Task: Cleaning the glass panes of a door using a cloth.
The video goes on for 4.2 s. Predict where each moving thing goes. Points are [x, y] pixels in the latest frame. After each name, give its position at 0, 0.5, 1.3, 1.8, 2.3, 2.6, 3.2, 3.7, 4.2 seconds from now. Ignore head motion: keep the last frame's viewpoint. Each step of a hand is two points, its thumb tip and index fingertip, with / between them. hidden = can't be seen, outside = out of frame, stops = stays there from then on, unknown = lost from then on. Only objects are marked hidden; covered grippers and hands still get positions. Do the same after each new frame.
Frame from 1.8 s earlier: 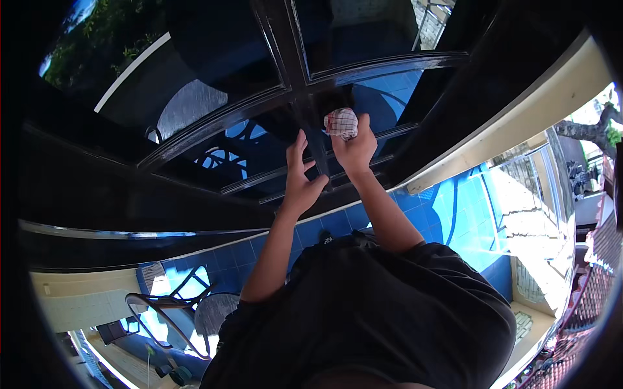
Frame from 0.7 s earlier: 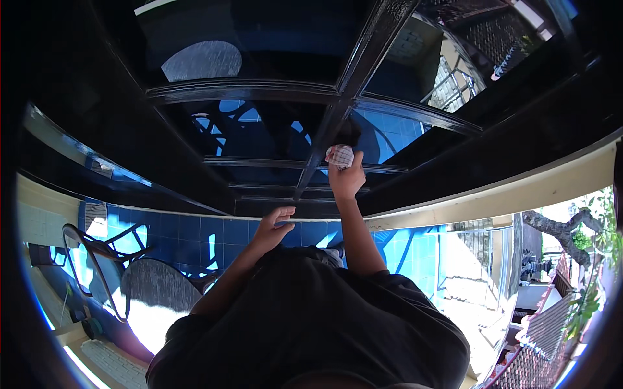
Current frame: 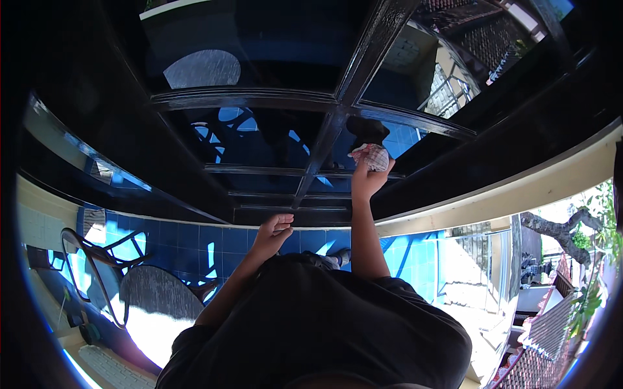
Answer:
red and white checkered cloth: [372, 157] [394, 139] [405, 140] [395, 144] [408, 147] [374, 137] [421, 151] [433, 152] [449, 156]
left hand: [292, 231]/[291, 218] [298, 230]/[298, 218] [285, 230]/[285, 217] [286, 223]/[287, 210] [279, 215]/[280, 203] stops
right hand: [363, 155]/[377, 155] [385, 135]/[399, 134] [395, 137]/[409, 141] [382, 137]/[396, 141] [395, 138]/[406, 144] [368, 137]/[384, 135] [412, 143]/[422, 148] [425, 143]/[434, 148] [447, 148]/[450, 156]

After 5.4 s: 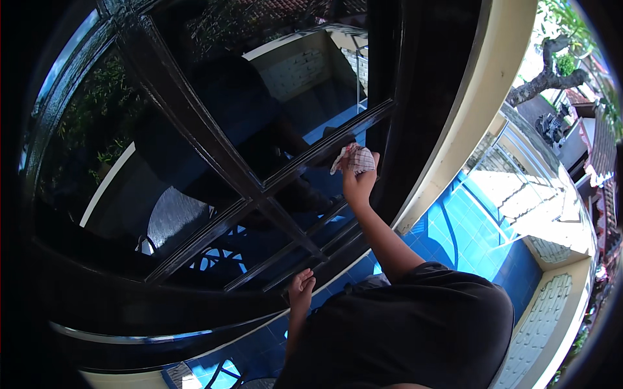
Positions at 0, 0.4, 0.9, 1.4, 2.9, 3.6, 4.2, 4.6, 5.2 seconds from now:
red and white checkered cloth: [355, 159] [346, 160] [335, 169] [323, 185] [374, 168] [375, 153] [367, 144] [343, 229] [286, 283]
right hand: [345, 156]/[355, 150] [335, 157]/[348, 149] [331, 169]/[341, 160] [316, 188]/[328, 173] [368, 165]/[375, 167] [369, 149]/[372, 150] [359, 142]/[362, 138] [337, 236]/[341, 226] [306, 292]/[288, 277]

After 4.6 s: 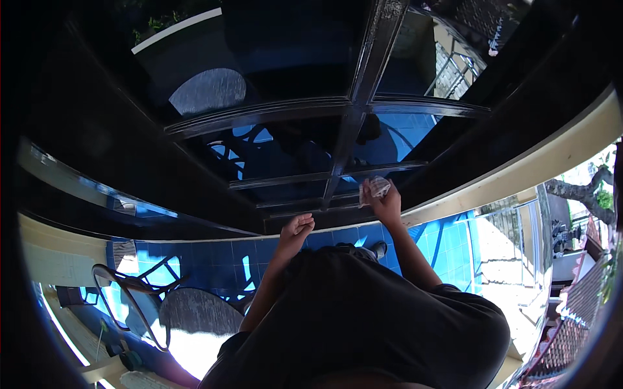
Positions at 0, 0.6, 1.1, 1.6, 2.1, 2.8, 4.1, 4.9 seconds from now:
red and white checkered cloth: [376, 189] [300, 208] [319, 190] [324, 200] [354, 185] [483, 106] [470, 91] [470, 95]
left hand: [311, 225]/[310, 214] [304, 206]/[302, 199] [319, 186]/[306, 170] [334, 204]/[317, 182] [356, 196]/[342, 169] [326, 118]/[317, 99] [343, 120]/[337, 112] [342, 117]/[336, 110]
right hand: [367, 191]/[374, 185] [315, 227]/[308, 203] [362, 204]/[361, 188] [333, 196]/[320, 201] [358, 185]/[352, 172] [476, 110]/[489, 101] [472, 101]/[482, 84] [466, 104]/[466, 88]

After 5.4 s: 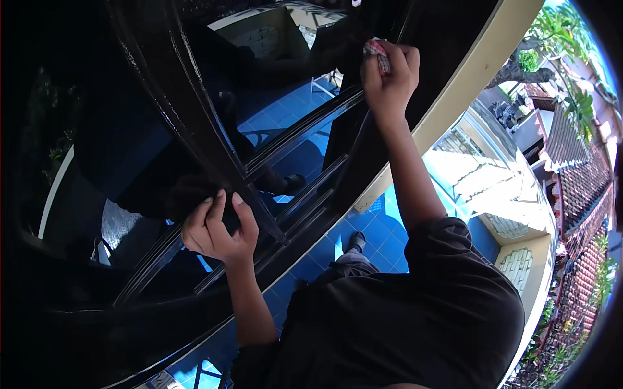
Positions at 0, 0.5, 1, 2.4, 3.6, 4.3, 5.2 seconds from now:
red and white checkered cloth: [377, 54] [347, 65] [372, 55] [356, 65] [273, 136] [377, 69] [361, 80]
right hand: [358, 70]/[362, 53] [356, 55]/[364, 42] [365, 60]/[371, 52] [355, 56]/[360, 47] [271, 142]/[264, 127] [371, 70]/[380, 63] [343, 87]/[350, 78]

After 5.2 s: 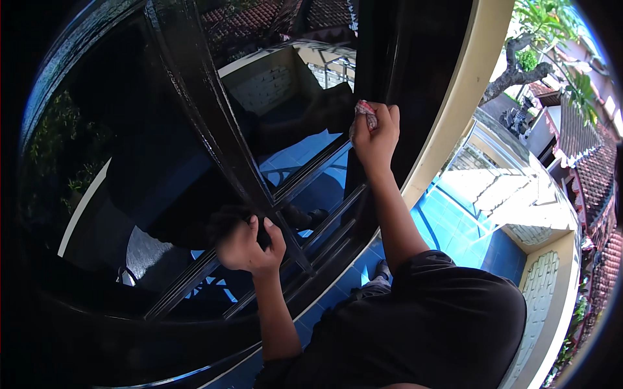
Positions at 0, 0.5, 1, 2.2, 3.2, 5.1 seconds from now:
red and white checkered cloth: [365, 115] [347, 130] [316, 169] [291, 167] [246, 20] outside
right hand: [351, 123]/[355, 114] [346, 130]/[351, 122] [316, 163]/[320, 154] [284, 170]/[279, 156] [252, 15]/outside outside

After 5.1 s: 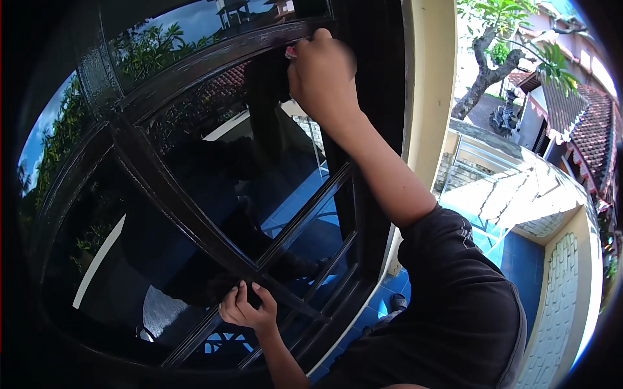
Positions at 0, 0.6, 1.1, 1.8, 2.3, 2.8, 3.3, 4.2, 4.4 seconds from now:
red and white checkered cloth: [292, 53] [305, 53] [304, 47] [236, 91] [272, 62] [276, 62] [261, 70] [216, 107] [213, 112]
right hand: [300, 61]/[301, 55] [297, 69]/[296, 59] [305, 61]/[308, 54] [251, 95]/[247, 88] [277, 84]/[271, 73] [273, 82]/[268, 69] [255, 94]/[249, 82] [230, 114]/[218, 99] [234, 109]/[225, 93]

